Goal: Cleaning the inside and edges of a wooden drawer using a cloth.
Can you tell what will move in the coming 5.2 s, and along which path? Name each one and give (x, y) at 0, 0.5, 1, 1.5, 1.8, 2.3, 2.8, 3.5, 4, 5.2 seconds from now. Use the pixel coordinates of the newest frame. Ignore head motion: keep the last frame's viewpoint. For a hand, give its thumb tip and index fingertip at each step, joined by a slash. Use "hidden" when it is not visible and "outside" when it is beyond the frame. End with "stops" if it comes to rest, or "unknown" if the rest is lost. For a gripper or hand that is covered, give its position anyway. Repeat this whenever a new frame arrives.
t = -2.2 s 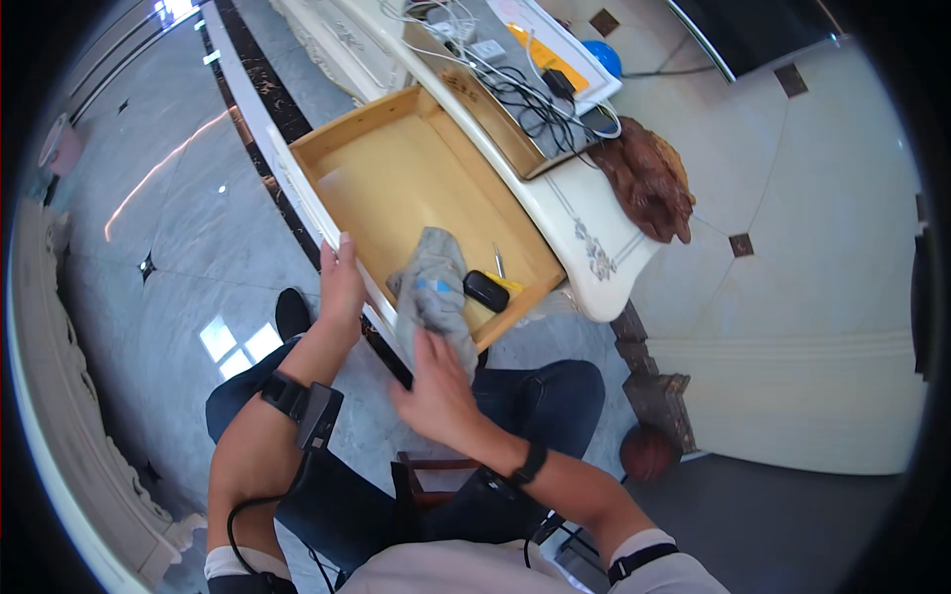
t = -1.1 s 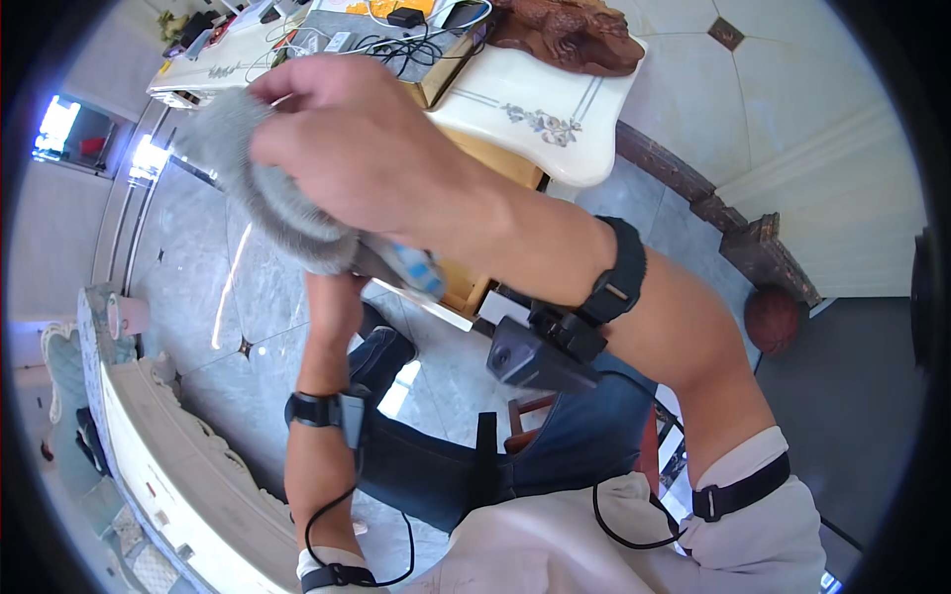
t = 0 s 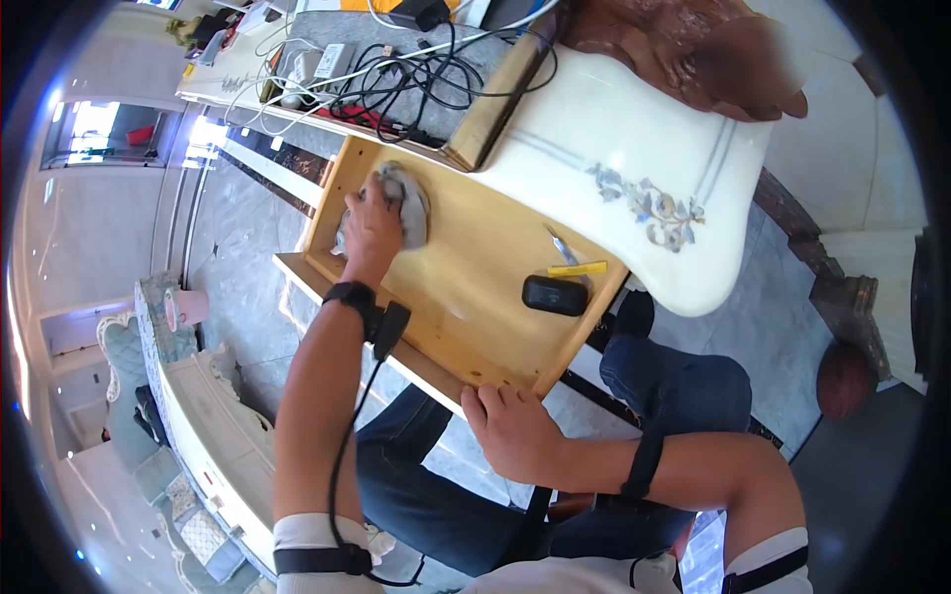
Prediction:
gray cleaning cloth: (395, 208) (470, 239) (468, 197) (422, 250) (419, 270) (419, 270) (459, 286) (428, 206) (503, 316) (418, 278)
small black case: (554, 296) (554, 296) (554, 296) (554, 296) (554, 296) (584, 248) (579, 241) stops
left hand: (393, 209)/(372, 174) (477, 252)/(472, 205) (507, 202)/(466, 169) (420, 259)/(410, 230) (500, 309)/(486, 263) (552, 246)/(562, 221) (471, 262)/(427, 219) (428, 182)/(403, 159) (497, 307)/(478, 271) (366, 313)/(359, 298)
right hand: (491, 433)/(474, 392) (496, 429)/(480, 391) (499, 428)/(482, 389) (499, 428)/(477, 389) (495, 427)/(475, 387) (493, 427)/(474, 387) (498, 427)/(478, 384) (495, 437)/(476, 390) (497, 407)/(509, 376) (456, 317)/(432, 305)

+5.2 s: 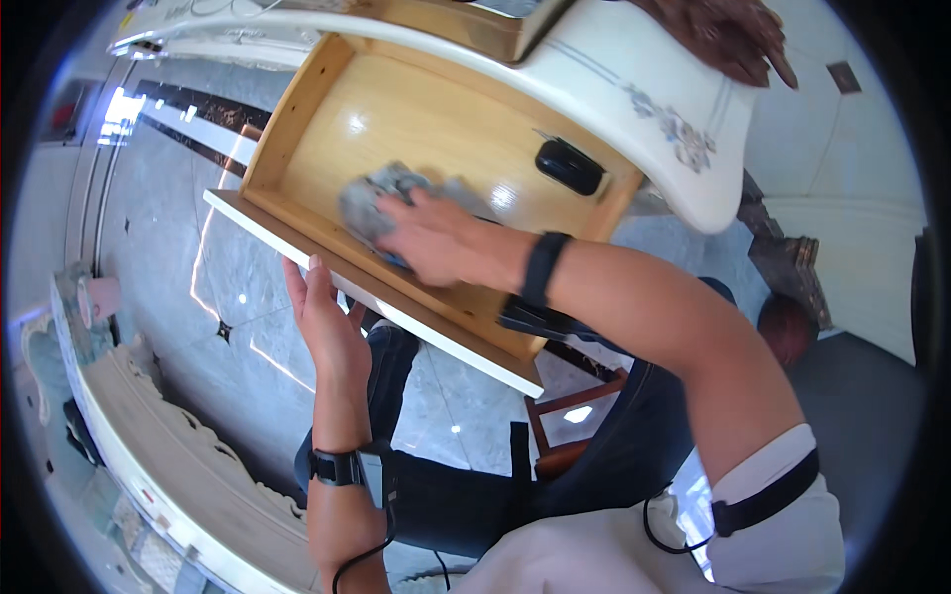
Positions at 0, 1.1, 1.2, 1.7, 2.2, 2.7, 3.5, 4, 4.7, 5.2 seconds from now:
gray cleaning cloth: (383, 208) (452, 294) (484, 296) (278, 179) (432, 273) (265, 182) (371, 294) (540, 331) (443, 244) (263, 198)
left hand: (318, 255)/(300, 243) (292, 254)/(326, 223) (307, 250)/(336, 222) (306, 261)/(336, 239) (304, 262)/(338, 231) (311, 274)/(342, 251) (292, 263)/(338, 225) (298, 236)/(333, 207) (305, 244)/(337, 220) (328, 259)/(355, 242)
right hand: (417, 261)/(386, 249) (479, 324)/(436, 303) (516, 337)/(474, 315) (272, 200)/(248, 190) (454, 320)/(424, 301) (251, 196)/(257, 191) (356, 296)/(345, 276) (530, 397)/(497, 366) (440, 245)/(473, 210) (266, 167)/(271, 154)

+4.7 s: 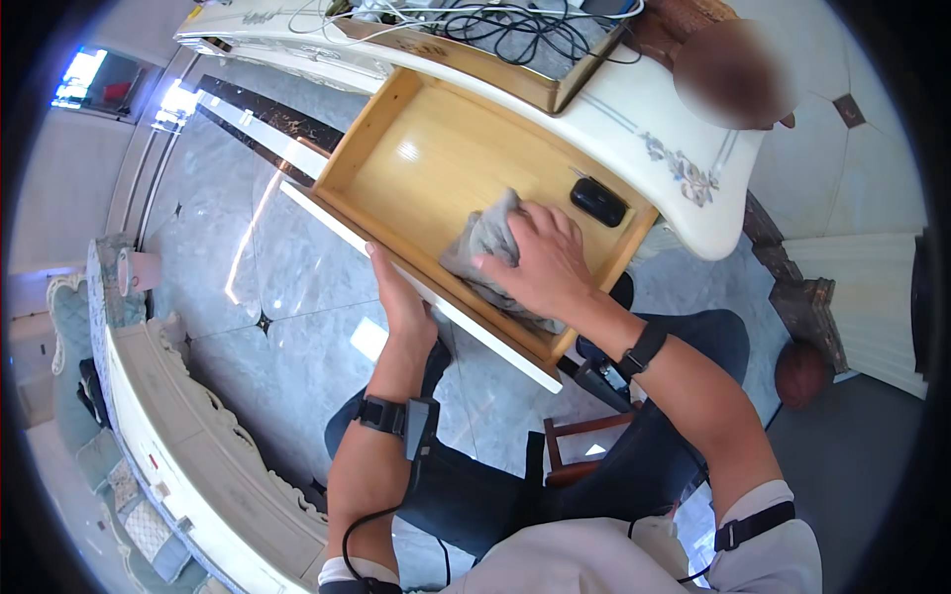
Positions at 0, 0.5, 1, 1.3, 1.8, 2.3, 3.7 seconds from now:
gray cleaning cloth: (490, 252) (354, 202) (413, 186) (499, 261) (445, 250) (441, 208) (536, 283)
left hand: (371, 243)/(399, 229) (386, 261)/(410, 252) (379, 264)/(406, 245) (365, 251)/(401, 230) (378, 273)/(407, 254) (362, 251)/(397, 227) (538, 299)/(502, 279)
right hand: (487, 258)/(516, 232) (344, 173)/(347, 164) (363, 218)/(352, 214) (517, 322)/(496, 313) (387, 237)/(369, 223) (413, 250)/(392, 244) (565, 254)/(534, 272)

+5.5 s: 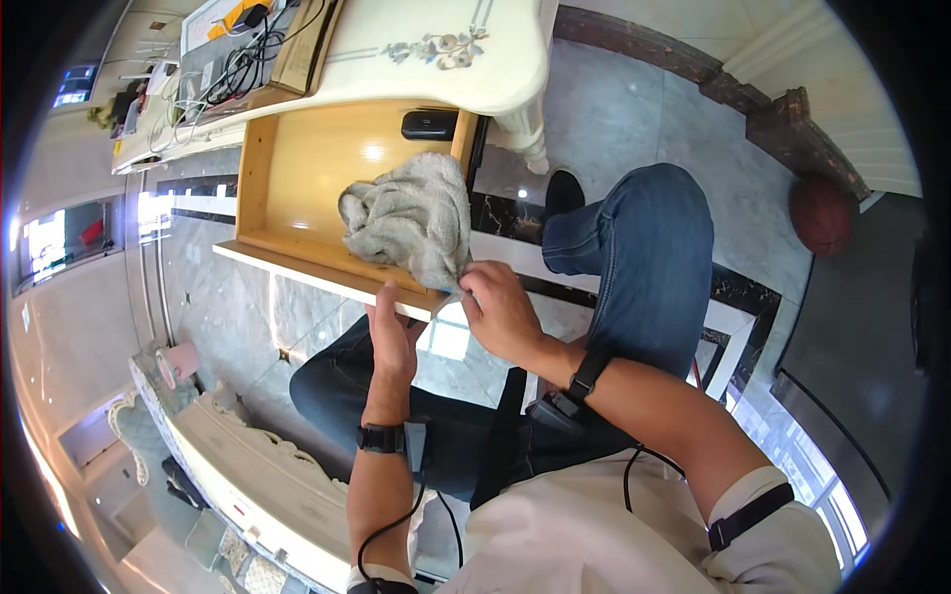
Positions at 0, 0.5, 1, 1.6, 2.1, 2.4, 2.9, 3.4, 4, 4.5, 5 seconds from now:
left hand: (384, 282)/(395, 272) (374, 278)/(405, 270) (371, 281)/(399, 268) (365, 284)/(399, 272) stops
right hand: (468, 296)/(464, 276) (442, 308)/(437, 298) (465, 297)/(459, 288) (454, 310)/(442, 288) (450, 319)/(438, 293) (456, 311)/(447, 285) (500, 223)/(495, 220) (474, 280)/(461, 270) (468, 300)/(465, 286) (466, 299)/(465, 291) (458, 306)/(472, 304)

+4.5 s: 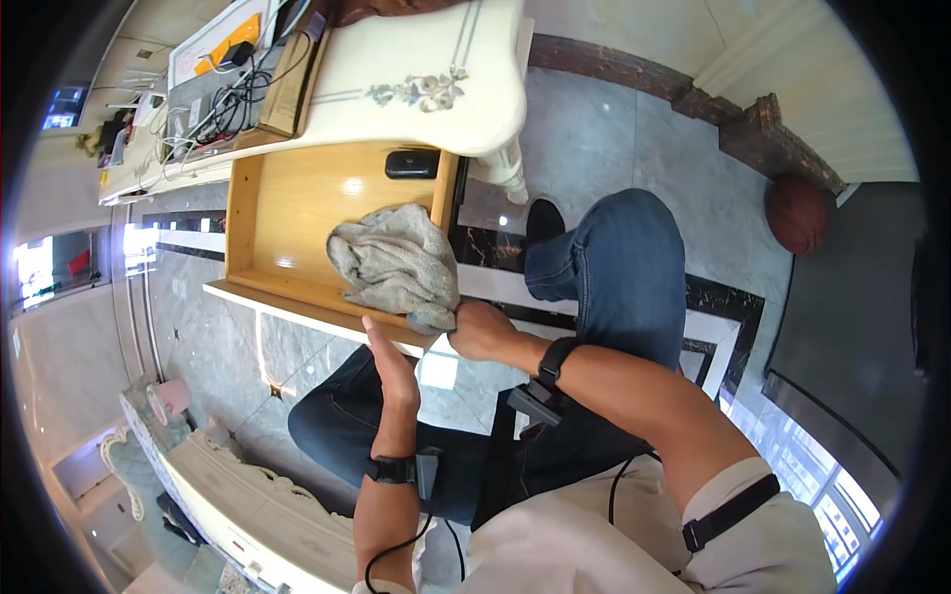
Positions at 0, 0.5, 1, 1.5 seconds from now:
gray cleaning cloth: (397, 264) (398, 267) (329, 254) (363, 266)
left hand: (364, 320)/(382, 308) (372, 318)/(392, 306) (311, 320)/(330, 307) (295, 307)/(318, 284)
right hand: (455, 333)/(452, 325) (448, 342)/(461, 338) (341, 256)/(366, 256) (401, 344)/(409, 323)

